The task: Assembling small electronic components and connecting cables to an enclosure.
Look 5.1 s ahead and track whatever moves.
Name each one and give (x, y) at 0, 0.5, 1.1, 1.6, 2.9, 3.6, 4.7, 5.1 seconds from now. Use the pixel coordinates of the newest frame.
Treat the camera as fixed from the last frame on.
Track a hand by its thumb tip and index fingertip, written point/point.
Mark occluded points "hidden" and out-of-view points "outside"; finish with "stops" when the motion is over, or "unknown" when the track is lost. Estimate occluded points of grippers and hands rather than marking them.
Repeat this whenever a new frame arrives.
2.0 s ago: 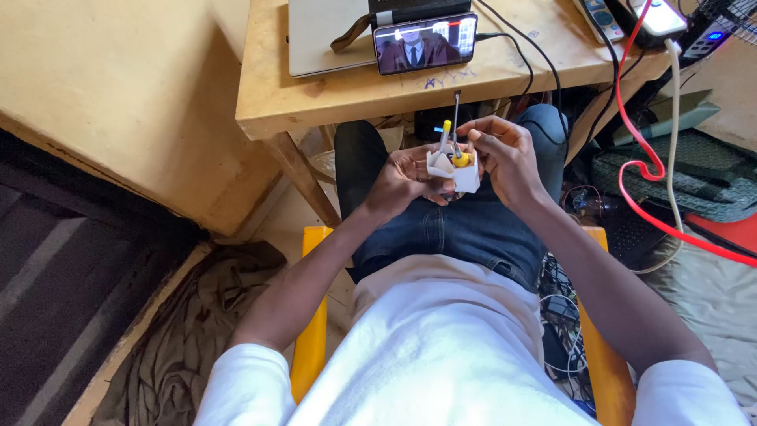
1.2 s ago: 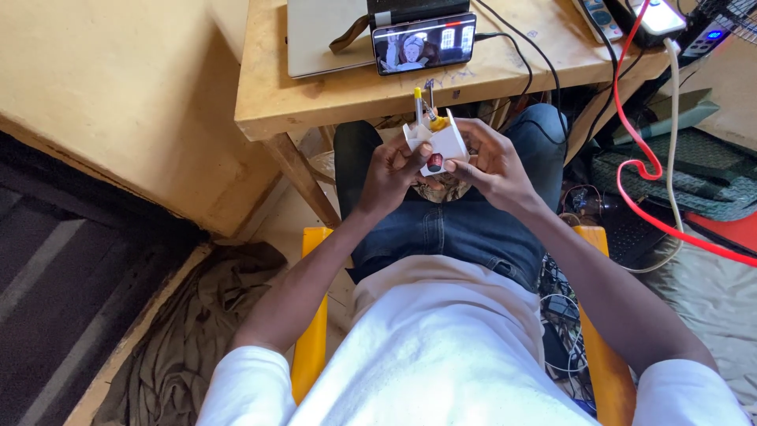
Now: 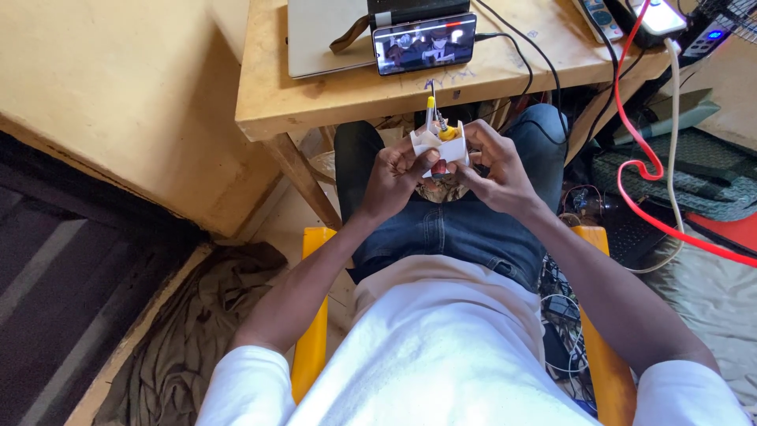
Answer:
white plastic enclosure bundled with screwdrivers: (439, 147) (438, 148) (438, 151) (440, 154) (439, 168) (444, 176) (446, 185) (445, 183)
left hand: (438, 155)/(441, 134) (436, 155)/(438, 135) (436, 156)/(440, 142) (440, 156)/(442, 136) (449, 166)/(448, 168) (448, 169)/(452, 167) (453, 180)/(426, 201) (453, 180)/(438, 200)
right hand: (446, 163)/(448, 145) (444, 162)/(446, 143) (446, 167)/(444, 143) (447, 159)/(447, 150) (454, 151)/(454, 136) (456, 151)/(455, 149) (435, 175)/(435, 165) (442, 164)/(441, 160)

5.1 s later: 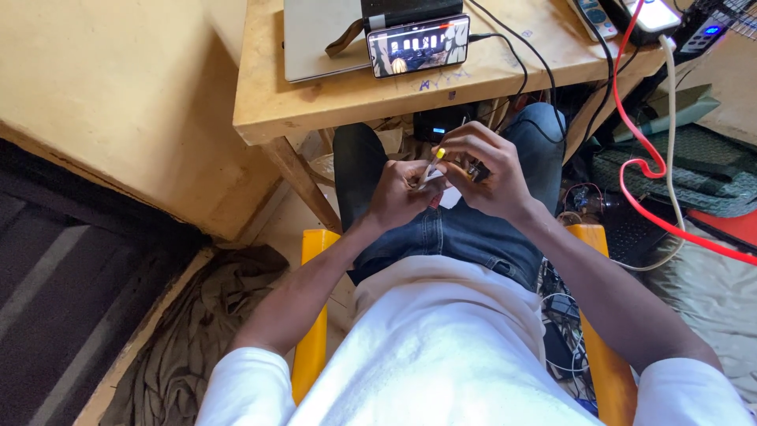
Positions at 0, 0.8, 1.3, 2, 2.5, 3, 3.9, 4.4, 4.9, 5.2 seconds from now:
right hand: (440, 163)/(438, 159) (438, 158)/(438, 142) (441, 159)/(438, 142) (442, 156)/(440, 142) (443, 155)/(441, 140) (442, 159)/(440, 143) (441, 158)/(440, 142) (438, 161)/(441, 149) (442, 163)/(447, 152) (440, 162)/(447, 153)

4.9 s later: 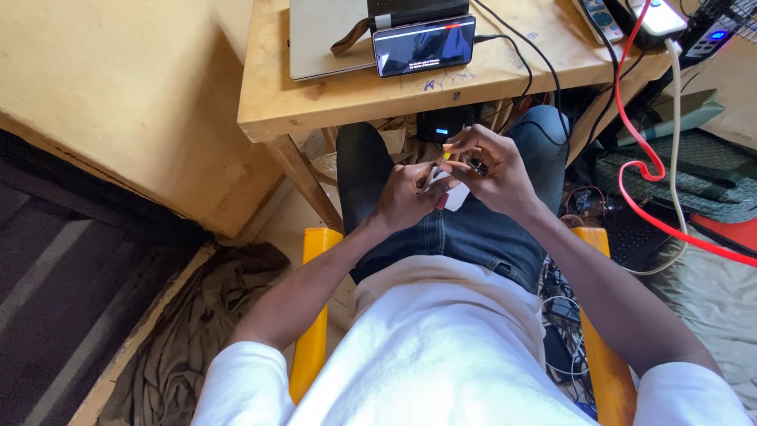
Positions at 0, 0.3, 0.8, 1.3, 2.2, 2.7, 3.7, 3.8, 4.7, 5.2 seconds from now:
white plastic enclosure bundled with screwdrivers: (448, 183) (448, 184) (449, 185) (449, 184) (448, 184) (446, 180) (442, 172) (442, 171) (440, 163) (442, 164)
left hand: (455, 179)/(444, 196) (454, 182)/(440, 196) (454, 181)/(434, 197) (455, 176)/(435, 197) (452, 175)/(442, 190) (451, 176)/(440, 187) (441, 161)/(443, 171) (440, 163)/(443, 171) (441, 160)/(433, 152) (439, 158)/(428, 159)
right hand: (446, 164)/(450, 152) (444, 163)/(451, 154) (444, 165)/(450, 155) (445, 163)/(450, 153) (442, 166)/(444, 141) (437, 164)/(435, 147) (433, 166)/(437, 129) (435, 169)/(442, 127) (439, 168)/(449, 152) (439, 172)/(447, 155)

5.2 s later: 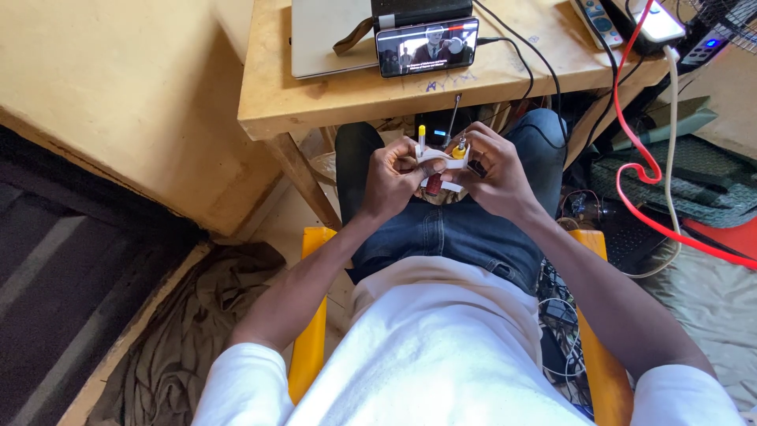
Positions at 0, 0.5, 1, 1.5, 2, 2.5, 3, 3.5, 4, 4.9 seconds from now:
right hand: (439, 173)/(447, 156) (436, 174)/(446, 160) (438, 170)/(449, 155) (441, 174)/(452, 158) (443, 172)/(446, 150) (454, 168)/(456, 147) (456, 174)/(456, 155) (457, 176)/(454, 157) (447, 177)/(456, 163) (446, 177)/(447, 148)

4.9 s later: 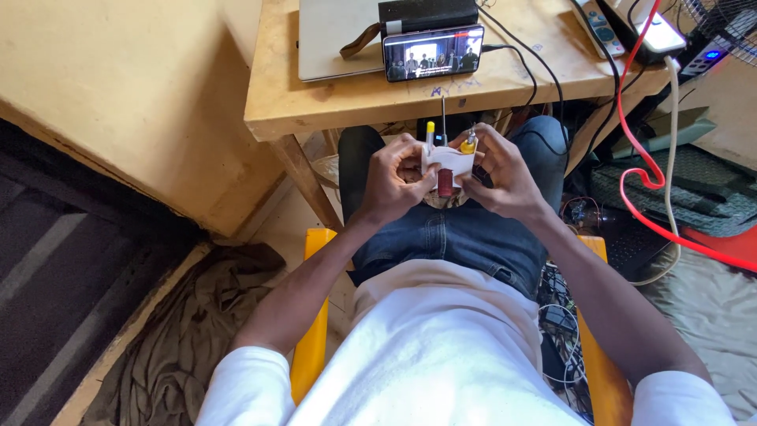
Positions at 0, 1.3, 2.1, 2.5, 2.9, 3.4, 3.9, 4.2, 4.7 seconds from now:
left hand: (434, 165)/(436, 158) (449, 171)/(450, 167) (450, 170)/(451, 168) (443, 163)/(441, 156) (439, 163)/(438, 155) (446, 168)/(446, 161) (450, 168)/(447, 164) (449, 169)/(448, 164) (444, 173)/(448, 162)
right hand: (452, 178)/(453, 150) (456, 186)/(466, 169) (450, 189)/(455, 171) (442, 185)/(451, 158) (442, 185)/(454, 161) (446, 193)/(453, 167) (454, 191)/(458, 167) stops

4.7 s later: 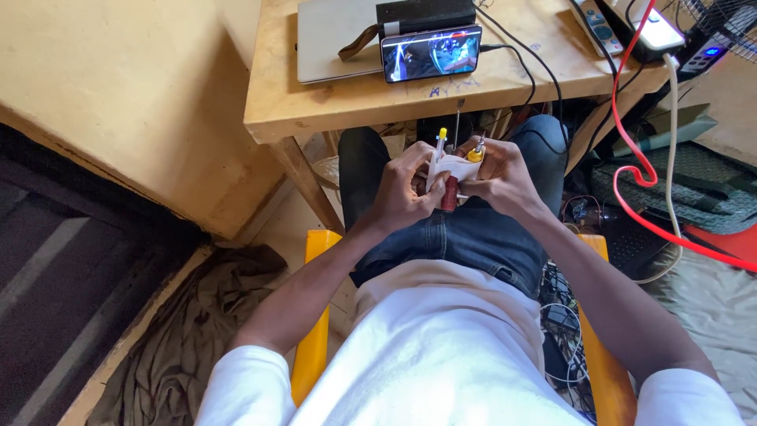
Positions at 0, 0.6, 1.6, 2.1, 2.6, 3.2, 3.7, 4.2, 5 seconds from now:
right hand: (452, 190)/(456, 163) (451, 189)/(455, 160) (451, 187)/(457, 158) (451, 188)/(456, 160) (450, 185)/(456, 158) (449, 178)/(452, 156) stops

